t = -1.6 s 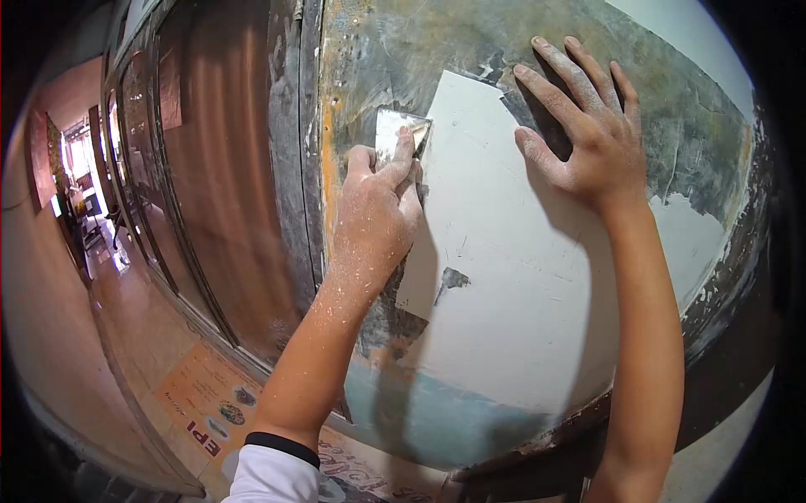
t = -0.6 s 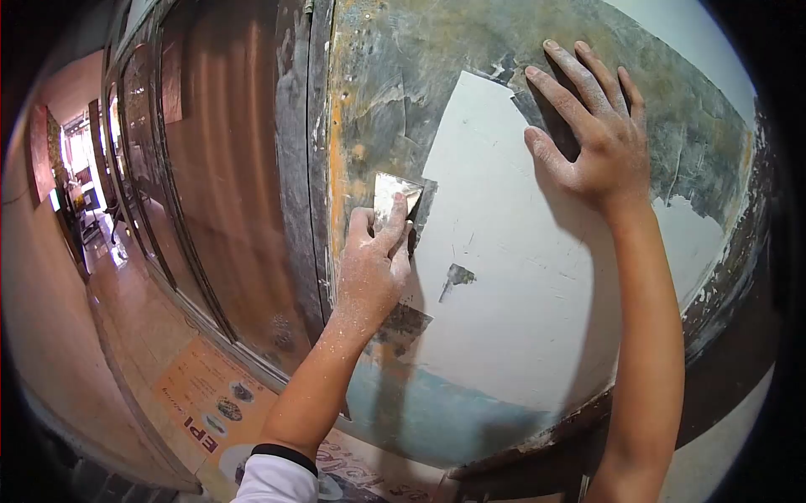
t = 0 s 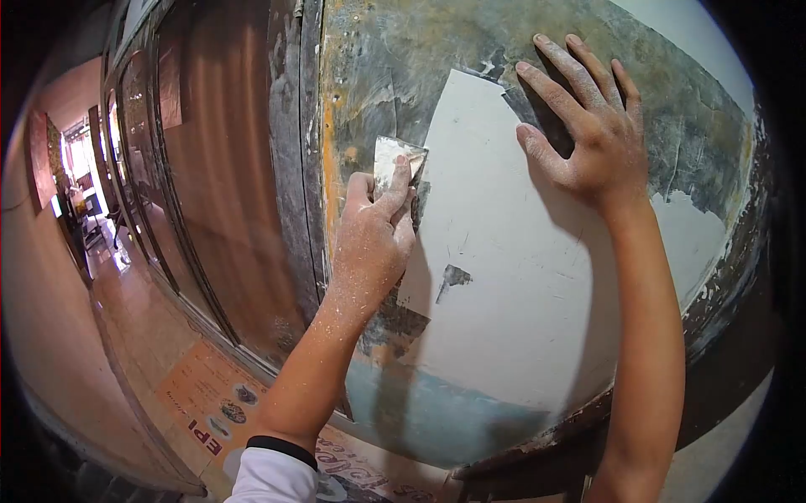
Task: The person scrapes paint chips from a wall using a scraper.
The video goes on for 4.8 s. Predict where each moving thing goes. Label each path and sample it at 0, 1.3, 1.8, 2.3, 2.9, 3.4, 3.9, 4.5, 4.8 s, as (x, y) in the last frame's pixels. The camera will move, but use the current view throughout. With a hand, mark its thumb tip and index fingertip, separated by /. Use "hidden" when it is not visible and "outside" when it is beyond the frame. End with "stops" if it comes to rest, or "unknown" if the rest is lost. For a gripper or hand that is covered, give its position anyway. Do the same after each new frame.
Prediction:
metal paint scraper: (398, 161) (391, 178) (396, 183) (409, 139) (427, 84) (393, 196) (409, 154) (430, 97) (433, 77)
left hand: (394, 212)/(402, 161) (398, 218)/(398, 176) (395, 227)/(400, 181) (409, 193)/(412, 143) (428, 129)/(428, 90) (400, 239)/(402, 194) (413, 204)/(414, 156) (428, 144)/(429, 98) (433, 121)/(434, 85)

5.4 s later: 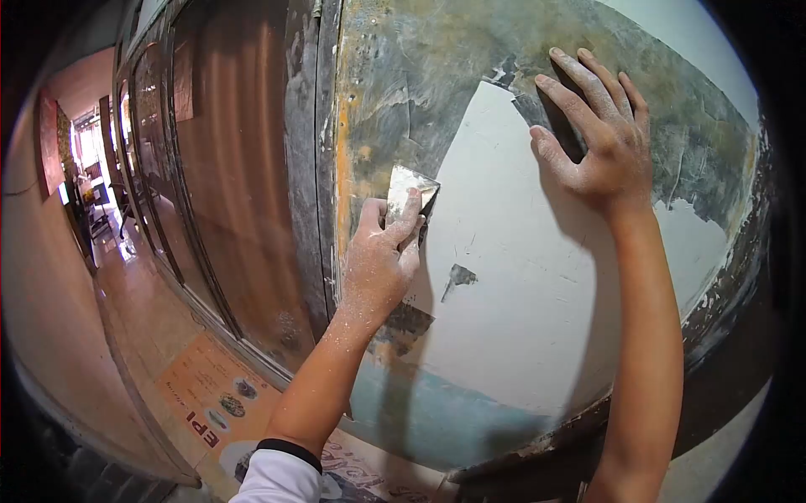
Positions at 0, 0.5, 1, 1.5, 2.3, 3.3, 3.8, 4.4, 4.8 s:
metal paint scraper: (411, 191) (417, 173) (433, 130) (442, 81) (413, 192) (443, 122) (447, 99) (445, 122) (461, 94)
left hand: (409, 232)/(416, 194) (417, 220)/(423, 176) (432, 174)/(438, 131) (444, 121)/(447, 87) (418, 233)/(422, 194) (443, 166)/(446, 127) (454, 137)/(452, 102) (446, 163)/(449, 123) (460, 136)/(465, 97)

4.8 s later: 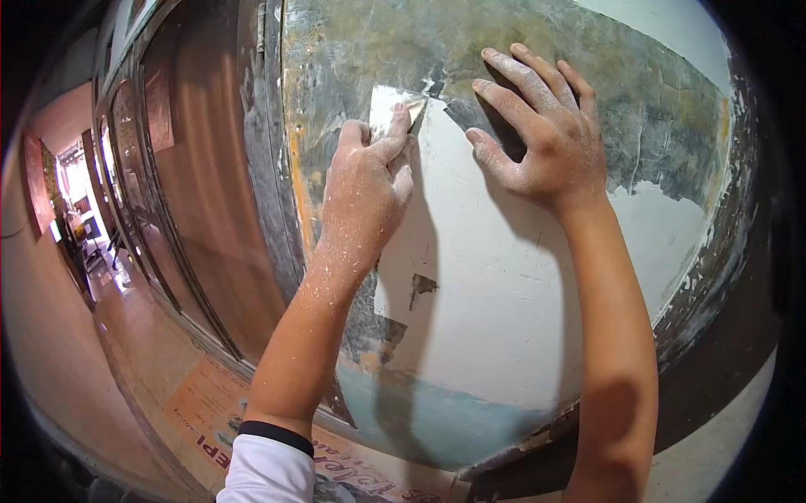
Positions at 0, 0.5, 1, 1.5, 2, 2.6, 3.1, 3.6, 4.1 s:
metal paint scraper: (395, 109) (353, 257) (363, 325) (364, 316) (364, 310) (366, 300) (366, 288) (369, 267) (371, 249)
left hand: (399, 152)/(400, 112) (362, 283)/(359, 256) (375, 343)/(368, 324) (378, 337)/(372, 316) (373, 336)/(371, 313) (373, 328)/(371, 304) (374, 320)/(372, 293) (377, 301)/(374, 270) (376, 286)/(374, 255)
right hand: (482, 131)/(481, 90) (483, 134)/(480, 90) (446, 219)/(413, 168) (485, 275)/(460, 234) (487, 270)/(463, 231) stops

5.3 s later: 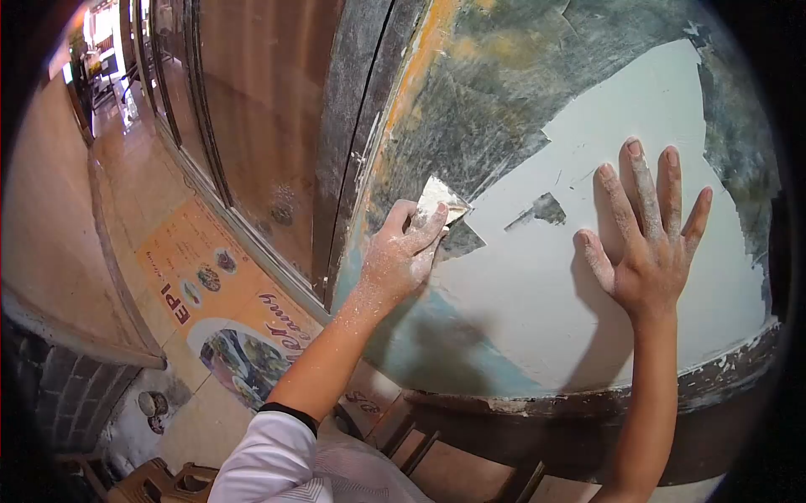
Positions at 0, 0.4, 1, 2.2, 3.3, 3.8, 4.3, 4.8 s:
metal paint scraper: (441, 202) (463, 177) (512, 138) (443, 213) (514, 148) (436, 227) (439, 220) (454, 206)
left hand: (433, 238)/(448, 208) (448, 218)/(469, 186) (494, 191)/(518, 149) (438, 244)/(456, 216) (505, 196)/(523, 154) (427, 254)/(445, 228) (433, 248)/(451, 222) (446, 237)/(467, 209)
right hand: (590, 223)/(604, 163) (593, 225)/(605, 171) (591, 227)/(605, 174) (590, 234)/(604, 180) stops

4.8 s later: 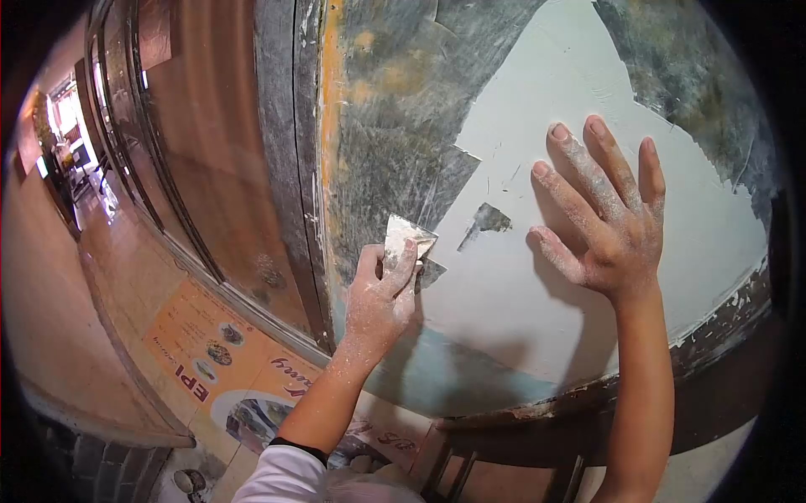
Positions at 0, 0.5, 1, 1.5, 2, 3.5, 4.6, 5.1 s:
metal paint scraper: (407, 240) (427, 201) (439, 171) (402, 265) (405, 256) (443, 176) (414, 249) (438, 203)
left hand: (408, 272)/(418, 241) (432, 246)/(437, 205) (447, 222)/(449, 178) (401, 296)/(409, 265) (408, 284)/(417, 256) (448, 224)/(451, 181) (414, 279)/(422, 249) (444, 250)/(448, 207)

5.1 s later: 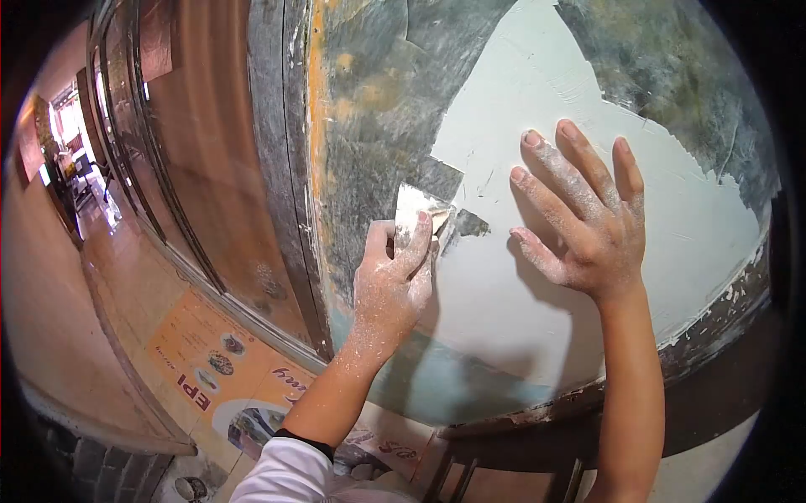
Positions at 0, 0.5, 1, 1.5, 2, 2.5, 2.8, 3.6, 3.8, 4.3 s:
metal paint scraper: (421, 211) (433, 184) (392, 275) (397, 270) (416, 228) (436, 185) (418, 209) (401, 272) (406, 263) (421, 230)
left hand: (428, 256)/(430, 214) (440, 230)/(441, 187) (391, 305)/(398, 275) (404, 302)/(407, 272) (420, 273)/(426, 232) (440, 237)/(444, 190) (423, 256)/(426, 213) (408, 304)/(408, 272) (411, 299)/(414, 264) (424, 267)/(431, 233)

